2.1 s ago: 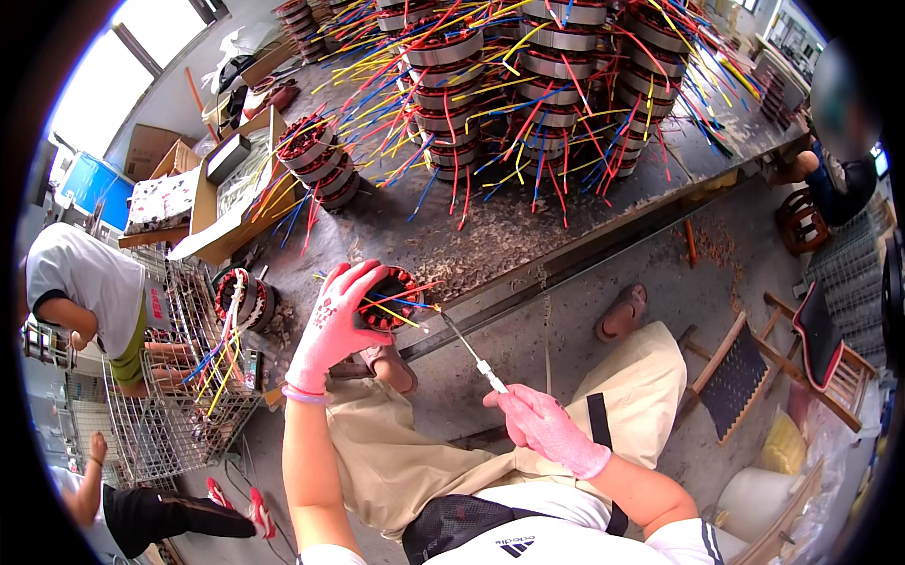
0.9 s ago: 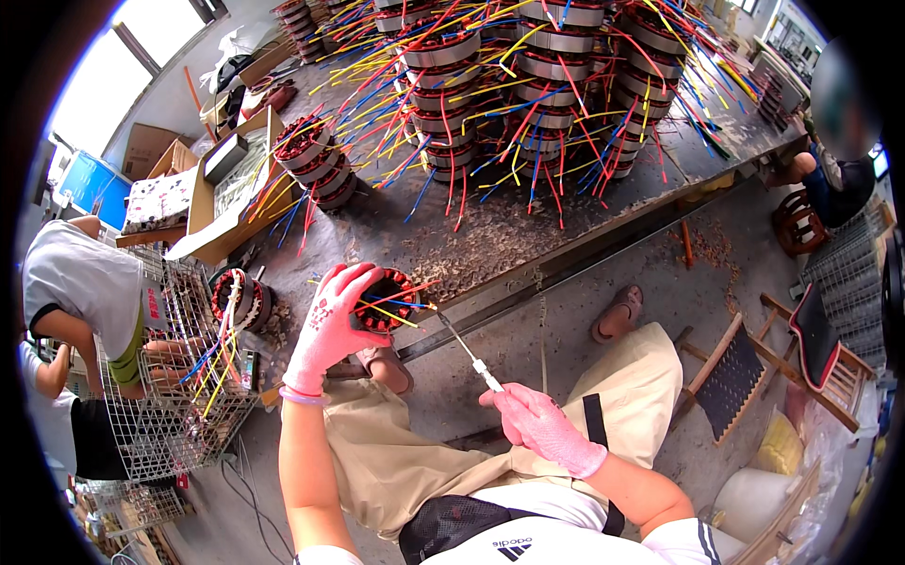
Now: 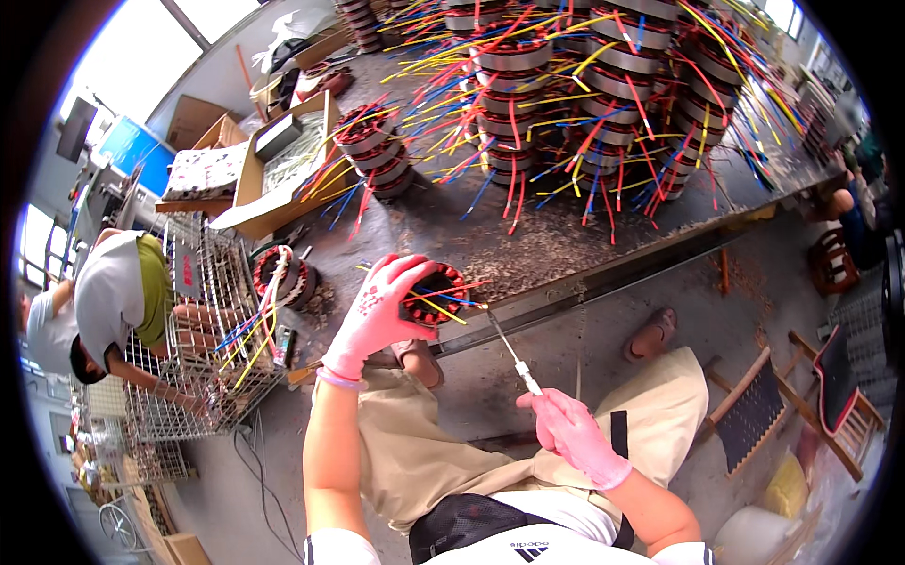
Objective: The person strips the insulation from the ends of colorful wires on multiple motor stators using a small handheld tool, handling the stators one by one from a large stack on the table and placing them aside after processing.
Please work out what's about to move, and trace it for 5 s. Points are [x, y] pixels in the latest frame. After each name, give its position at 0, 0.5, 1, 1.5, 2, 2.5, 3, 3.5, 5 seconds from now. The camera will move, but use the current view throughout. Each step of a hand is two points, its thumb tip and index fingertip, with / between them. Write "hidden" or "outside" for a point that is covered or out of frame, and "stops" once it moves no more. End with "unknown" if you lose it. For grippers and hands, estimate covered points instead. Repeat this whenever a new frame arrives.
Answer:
left hand: [428, 337]/[436, 264] [409, 320]/[407, 255] [328, 282]/[313, 266] [315, 288]/[304, 278] [406, 335]/[412, 258] [431, 337]/[440, 265] [432, 337]/[438, 265] [431, 337]/[437, 265] [426, 332]/[440, 262]

